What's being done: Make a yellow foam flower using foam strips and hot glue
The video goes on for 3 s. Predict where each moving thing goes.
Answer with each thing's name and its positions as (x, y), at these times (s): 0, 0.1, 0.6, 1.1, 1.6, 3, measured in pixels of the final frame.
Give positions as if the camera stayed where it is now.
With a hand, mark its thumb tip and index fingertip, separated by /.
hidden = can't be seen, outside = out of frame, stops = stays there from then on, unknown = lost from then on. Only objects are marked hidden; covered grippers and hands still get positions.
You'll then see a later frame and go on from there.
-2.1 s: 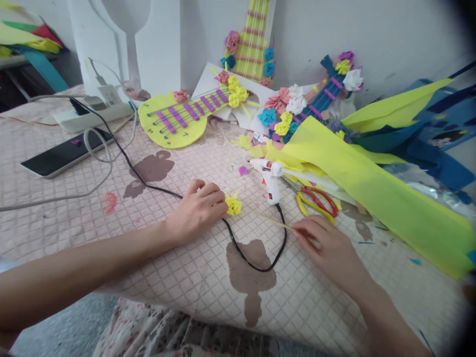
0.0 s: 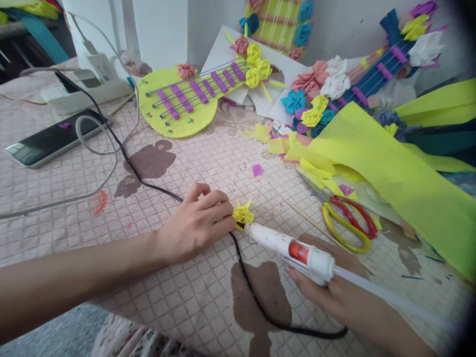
white hot glue gun: (297, 254) (297, 254) (299, 254) (309, 247) (318, 245) (332, 214)
left hand: (235, 221)/(230, 226) (235, 221)/(230, 226) (235, 220)/(231, 225) (239, 222)/(235, 222) (239, 219)/(236, 218) (239, 216)/(244, 202)
right hand: (290, 265)/(299, 276) (290, 265)/(298, 274) (293, 263)/(301, 275) (301, 263)/(303, 270) (305, 262)/(299, 249) (310, 225)/(310, 230)

